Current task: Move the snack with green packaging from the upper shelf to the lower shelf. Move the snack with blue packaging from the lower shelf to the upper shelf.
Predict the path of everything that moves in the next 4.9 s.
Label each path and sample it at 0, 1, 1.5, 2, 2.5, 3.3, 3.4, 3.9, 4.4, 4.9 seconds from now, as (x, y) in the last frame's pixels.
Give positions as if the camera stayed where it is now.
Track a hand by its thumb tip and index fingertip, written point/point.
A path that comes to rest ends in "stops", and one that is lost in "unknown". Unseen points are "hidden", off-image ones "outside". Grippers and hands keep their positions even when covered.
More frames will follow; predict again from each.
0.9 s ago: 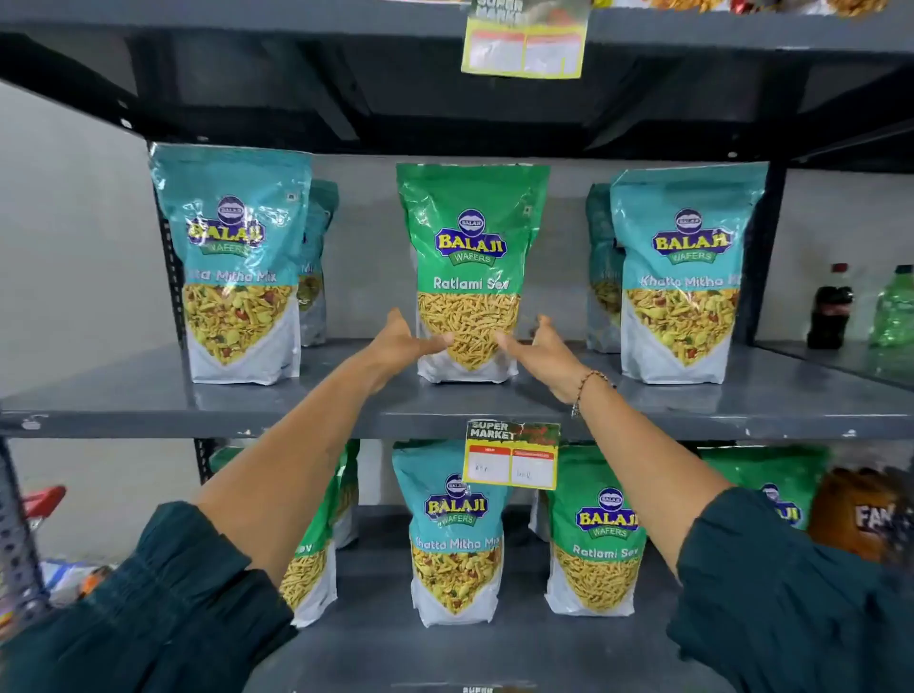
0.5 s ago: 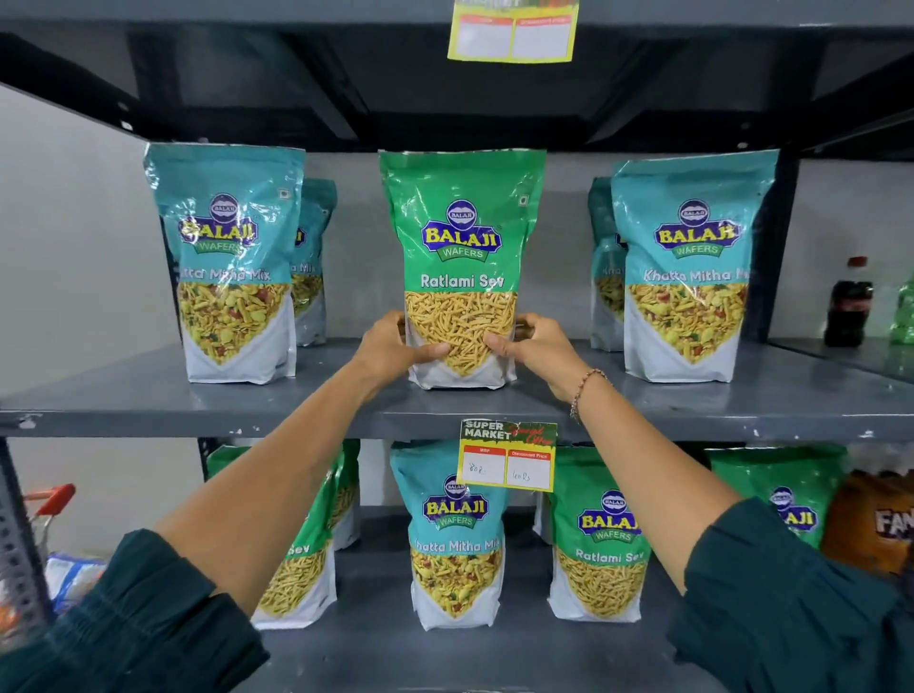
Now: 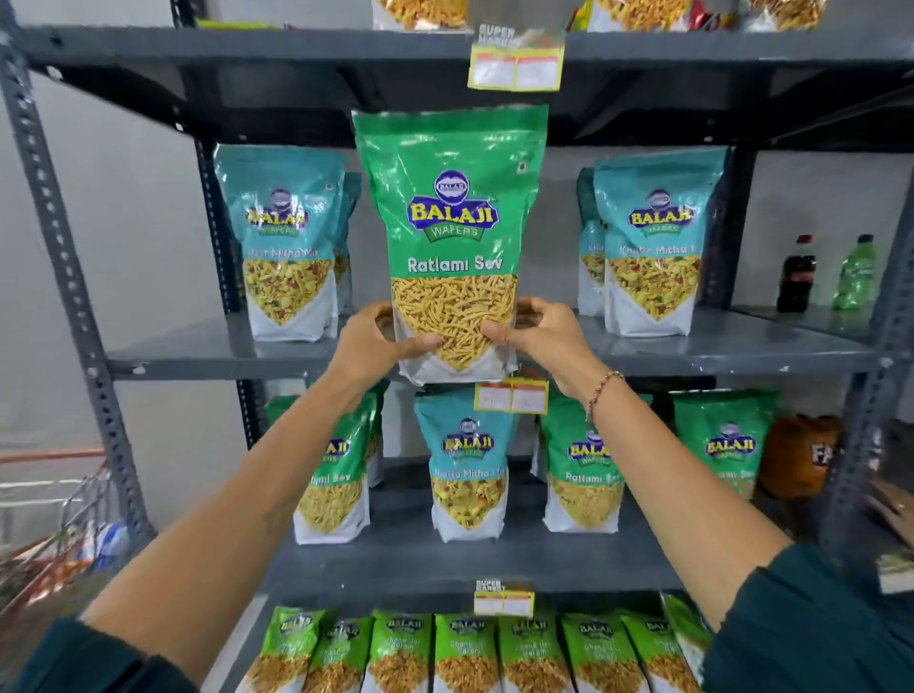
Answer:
green Balaji Ratlami Sev pouch: (453, 244) (391, 487) (379, 478) stops
blue Balaji Khatta Mitha pouch: (467, 463) (467, 463) (467, 463) (467, 463) (468, 454) (526, 501) (534, 503) (536, 405) (498, 246) (488, 242)
left hand: (447, 341)/(411, 315) (384, 559)/(354, 521) (371, 543)/(340, 520) (468, 511)/(443, 489) (454, 507)/(431, 484) (491, 563)/(483, 526) (494, 571)/(485, 531) (494, 490)/(475, 445) (460, 326)/(439, 295) (460, 300)/(443, 279)
right hand: (480, 327)/(498, 310) (408, 552)/(430, 518) (400, 539)/(412, 509) (483, 502)/(499, 491) (480, 513)/(495, 488) (530, 572)/(555, 550) (539, 580)/(563, 553) (545, 500)/(574, 463) (512, 332)/(536, 304) (498, 303)/(515, 283)

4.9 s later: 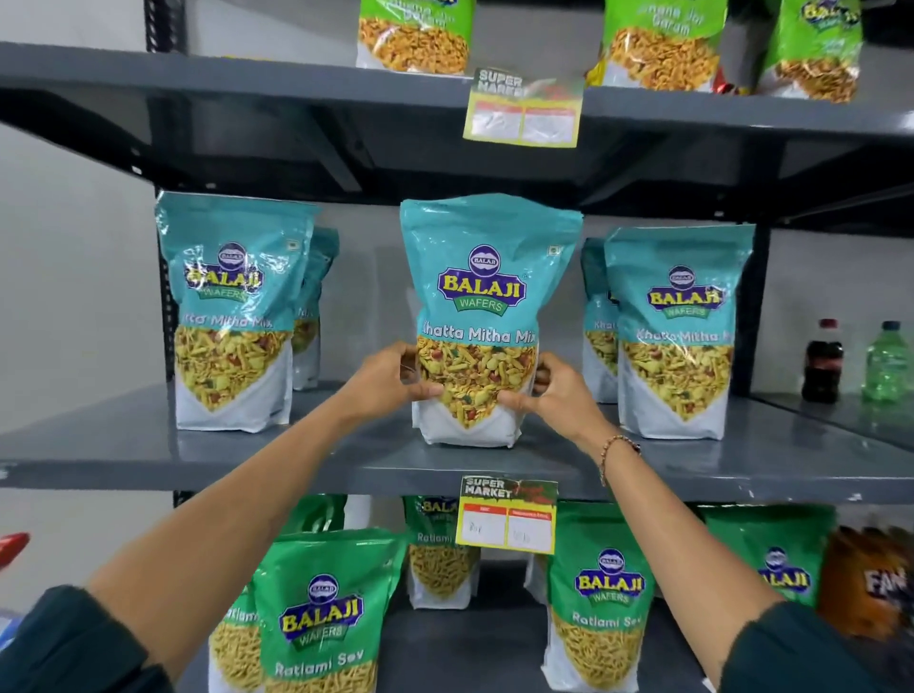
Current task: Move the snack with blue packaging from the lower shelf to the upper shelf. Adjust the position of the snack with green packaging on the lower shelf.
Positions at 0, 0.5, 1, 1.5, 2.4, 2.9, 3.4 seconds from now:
green Balaji Ratlami Sev pouch: (323, 636) (323, 636) (323, 636) (323, 636) (328, 618) (414, 590) (447, 580)
blue Balaji Khatta Mitha pouch: (481, 319) (472, 325) (473, 326) (476, 408) stops
left hand: (444, 389)/(425, 360) (448, 385)/(426, 361) (448, 384)/(432, 363) (417, 382)/(397, 359) outside/(272, 682) (392, 673)/(362, 661) (426, 656)/(405, 631)
right hand: (492, 398)/(514, 370) (490, 391)/(505, 365) (493, 390)/(506, 364) (531, 377)/(532, 366) outside/(374, 665) (435, 679)/(449, 639) (470, 664)/(478, 627)

